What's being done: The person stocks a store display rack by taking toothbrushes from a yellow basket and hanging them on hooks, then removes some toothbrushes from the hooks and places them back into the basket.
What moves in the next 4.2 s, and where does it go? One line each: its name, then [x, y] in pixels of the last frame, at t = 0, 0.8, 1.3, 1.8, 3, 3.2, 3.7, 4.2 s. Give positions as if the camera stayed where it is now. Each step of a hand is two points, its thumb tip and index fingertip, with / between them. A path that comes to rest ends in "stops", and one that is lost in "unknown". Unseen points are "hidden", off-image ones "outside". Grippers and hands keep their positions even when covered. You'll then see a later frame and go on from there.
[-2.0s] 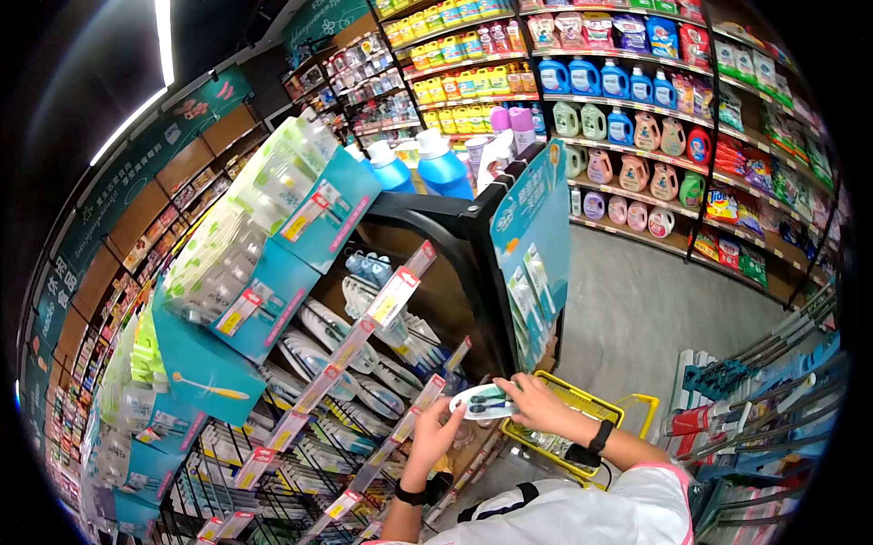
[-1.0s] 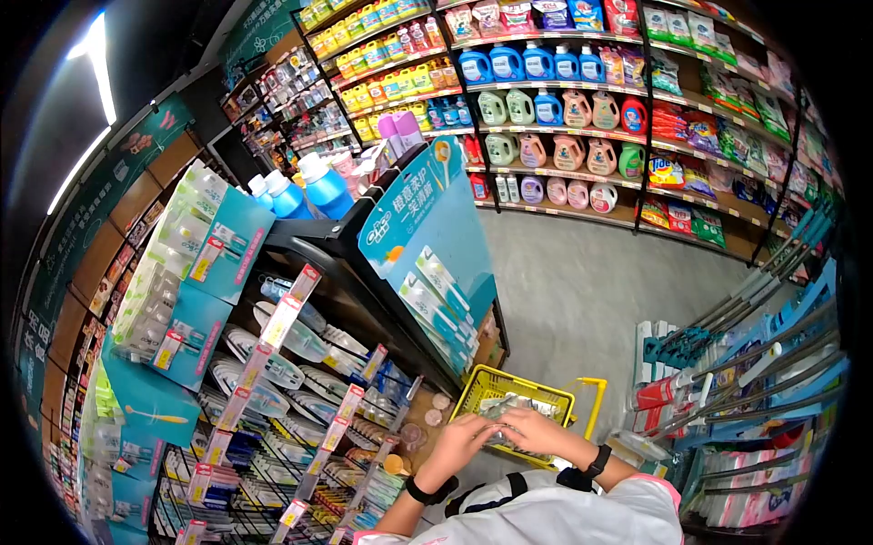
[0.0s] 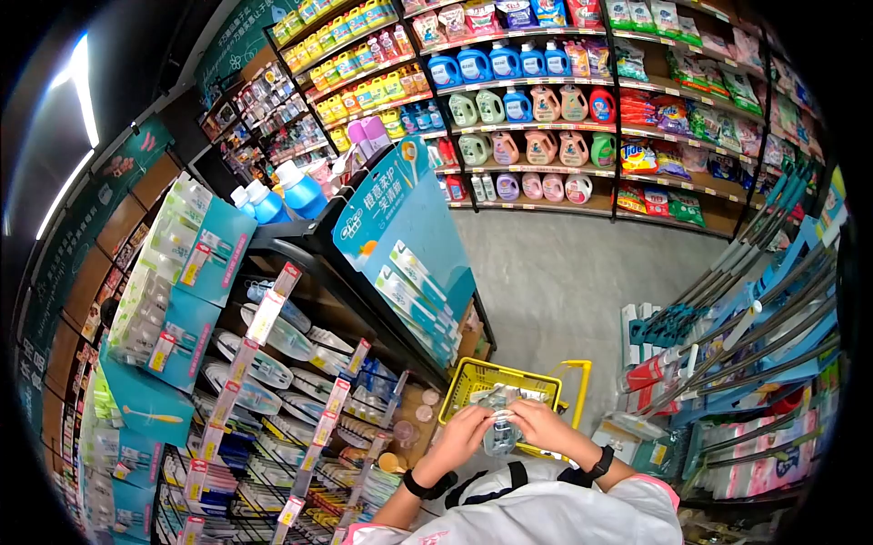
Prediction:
white oval toothbrush pack: [501, 429] [513, 415] [490, 423] [498, 415] [499, 372] [499, 386] [512, 392] [517, 410]
left hand: [492, 422]/[490, 416] [514, 427]/[506, 413] [490, 429]/[477, 422] [502, 413]/[486, 407] [497, 387]/[492, 375] [492, 395]/[492, 384] [511, 398]/[511, 382] [511, 423]/[513, 412]
right hand: [511, 420]/[509, 415] [524, 412]/[523, 406] [496, 434]/[497, 414] [506, 421]/[508, 399] [508, 378]/[511, 362] [507, 390]/[507, 384] [519, 400]/[524, 390] [522, 421]/[525, 417]

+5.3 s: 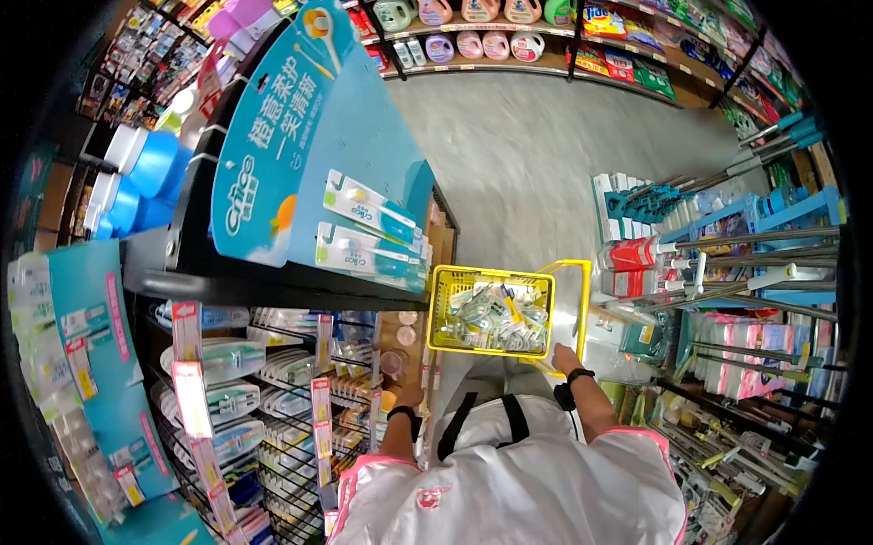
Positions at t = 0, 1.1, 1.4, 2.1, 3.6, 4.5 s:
yellow-white pack of blue toothbrushes: hidden hidden hidden hidden [309, 496] [335, 522]
left hand: [422, 391]/[417, 394] [446, 459]/[443, 456] [423, 486]/[421, 482] [374, 526]/[373, 521] [327, 507]/[316, 505] [343, 531]/[344, 526]
right hand: [555, 356]/[557, 352] [559, 373]/[562, 369] [551, 389]/[555, 388] [418, 467]/[416, 460] [325, 494]/[321, 489] [337, 516]/[335, 512]

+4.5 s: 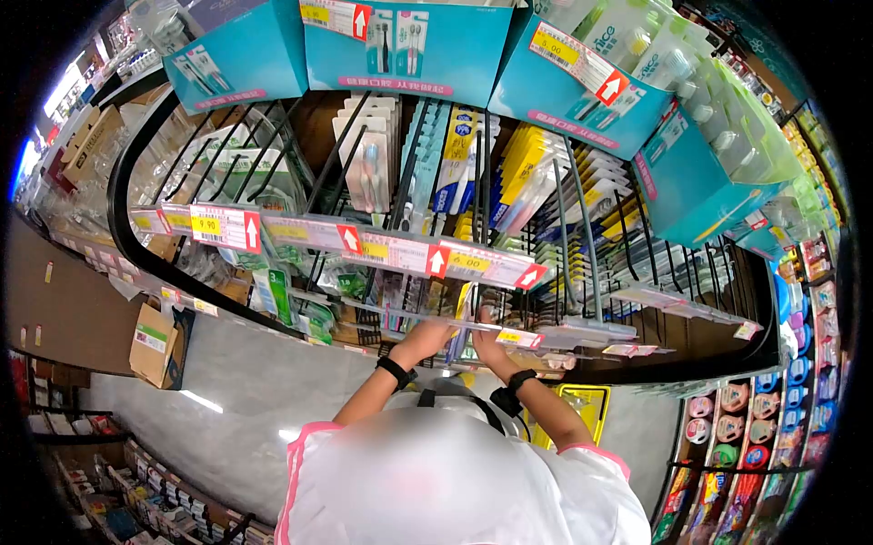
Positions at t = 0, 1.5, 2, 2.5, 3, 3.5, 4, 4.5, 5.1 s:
yellow-white pack of blue toothbrushes: [461, 316] [466, 381] [554, 422] [606, 464] [614, 489] [610, 516] [620, 503] [620, 451] [588, 442]
left hand: [456, 330]/[452, 326] [456, 379]/[451, 377] [538, 413]/[539, 409] [596, 456]/[593, 451] [608, 472]/[600, 464] [612, 496]/[608, 487] [621, 491]/[632, 481] [611, 434]/[623, 434] [583, 434]/[587, 438]
right hand: [474, 323]/[479, 320] [486, 378]/[491, 376] [568, 435]/[566, 424] [615, 476]/[617, 468] [626, 507]/[633, 495] [612, 538]/[619, 532] [612, 525]/[618, 522] [624, 467]/[626, 463] [586, 450]/[589, 447]

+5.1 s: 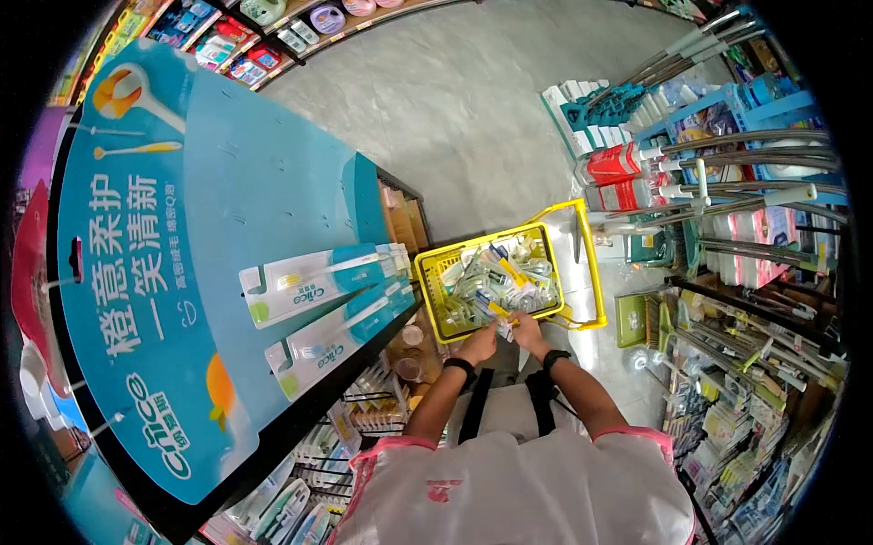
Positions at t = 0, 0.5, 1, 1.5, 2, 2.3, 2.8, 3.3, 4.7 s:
left hand: [493, 338]/[497, 315] [478, 344]/[475, 334] [485, 370]/[479, 364] [515, 422]/[512, 421] [519, 438]/[514, 436] [503, 458]/[496, 453] outside/[443, 535] outside outside
right hand: [515, 328]/[510, 322] [529, 318]/[524, 311] [615, 332]/[613, 325] [648, 350]/[648, 349] [629, 342]/[630, 339] [605, 353]/[605, 349] [493, 459]/[487, 447] outside outside

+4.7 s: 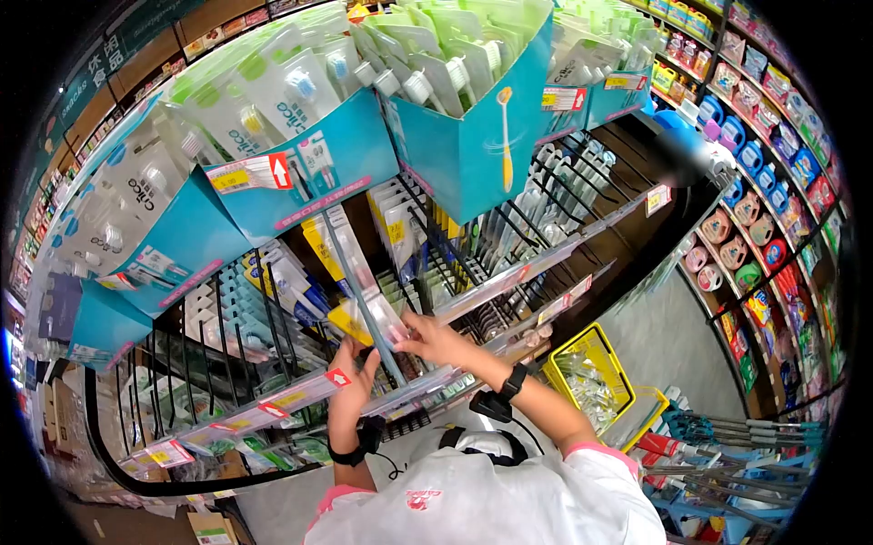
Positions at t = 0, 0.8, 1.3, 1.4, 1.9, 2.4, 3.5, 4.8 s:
yellow-white pack of pink toothbrushes: [368, 324] [431, 375] [484, 396] [509, 400] [666, 400] [723, 435] [722, 422] [703, 393]
left hand: [376, 355]/[363, 345] [412, 378]/[412, 369] [475, 400]/[486, 387] [493, 399]/[503, 387] [628, 406]/[622, 403] [692, 432]/[683, 428] [690, 424]/[687, 412] [697, 382]/[698, 371]
right hand: [398, 347]/[408, 332] [455, 387]/[456, 373] [512, 413]/[510, 398] [541, 414]/[534, 396] [685, 400]/[684, 387] [735, 430]/[737, 426] [726, 431]/[724, 430] [690, 420]/[690, 419]

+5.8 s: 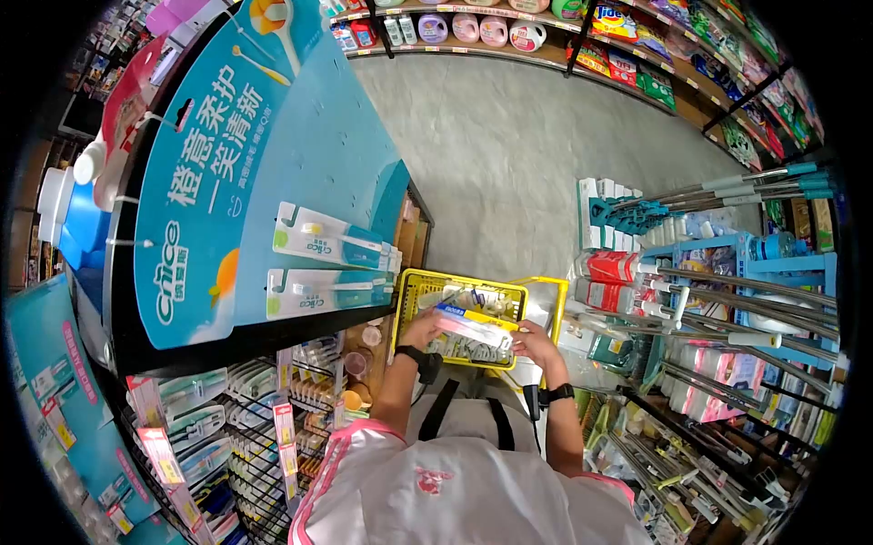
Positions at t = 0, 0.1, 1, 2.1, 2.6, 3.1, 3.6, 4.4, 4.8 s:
yellow-white pack of pink toothbrushes: [476, 327] [469, 334] [446, 330] hidden hidden hidden hidden hidden hidden
left hand: [439, 313]/[439, 309] [434, 328]/[436, 325] [448, 335]/[450, 333] [413, 447]/[412, 446] [405, 480]/[405, 478] [362, 512]/[359, 507] [333, 528]/[330, 521] [322, 513]/[305, 504] [308, 499]/[286, 494]
right hand: [510, 334]/[512, 328] [500, 337]/[504, 328] [460, 339]/[460, 330] [561, 421]/[565, 419] [549, 418]/[551, 417] [492, 411]/[496, 411] [424, 460]/[429, 455] [316, 479]/[302, 470] [289, 482]/[273, 471]

